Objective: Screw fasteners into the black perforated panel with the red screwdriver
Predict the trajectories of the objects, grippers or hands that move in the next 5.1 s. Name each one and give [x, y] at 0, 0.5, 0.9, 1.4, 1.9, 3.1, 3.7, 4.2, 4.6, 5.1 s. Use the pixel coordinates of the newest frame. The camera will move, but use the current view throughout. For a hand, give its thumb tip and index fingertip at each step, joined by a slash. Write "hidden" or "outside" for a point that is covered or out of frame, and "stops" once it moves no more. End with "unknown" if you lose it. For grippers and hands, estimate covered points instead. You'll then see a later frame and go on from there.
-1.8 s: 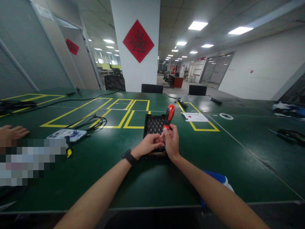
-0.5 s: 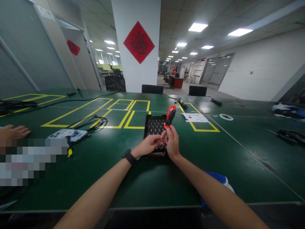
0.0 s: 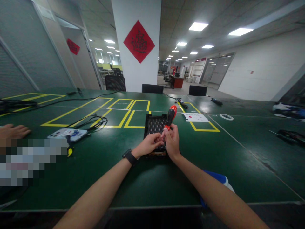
red and black screwdriver: [169, 122] [170, 122] [171, 122] [180, 122] [176, 125] [182, 122] [183, 123] [178, 121] [179, 121] [175, 124]
left hand: [164, 143]/[162, 143] [165, 144]/[164, 144] [164, 143]/[165, 144] [159, 134]/[155, 136] [156, 130]/[148, 136] [160, 137]/[161, 132] [160, 137]/[162, 135] [159, 139]/[162, 135] [160, 140]/[164, 135] [164, 138]/[165, 148]
right hand: [166, 129]/[167, 126] [169, 129]/[168, 126] [168, 129]/[167, 126] [176, 122]/[174, 122] [172, 124]/[171, 124] [181, 121]/[177, 122] [182, 121]/[178, 122] [175, 122]/[172, 122] [175, 123]/[172, 123] [171, 126]/[170, 128]

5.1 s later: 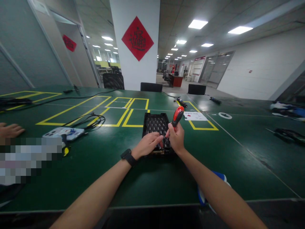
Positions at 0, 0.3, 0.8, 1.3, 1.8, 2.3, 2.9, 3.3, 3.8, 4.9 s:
red and black screwdriver: [174, 122] [174, 123] [173, 123] [183, 125] [181, 121] [174, 120] [173, 121] [171, 120] stops
left hand: [163, 137]/[164, 147] [164, 138]/[163, 148] [164, 138]/[163, 149] [163, 136]/[162, 144] [163, 137]/[160, 138] [164, 140]/[165, 143] [165, 142]/[165, 145] [165, 143]/[164, 144] stops
right hand: [170, 124]/[169, 126] [169, 125]/[169, 127] [169, 125]/[168, 128] [182, 121]/[179, 125] [178, 121]/[175, 121] [171, 124]/[166, 124] [169, 126]/[165, 125] stops

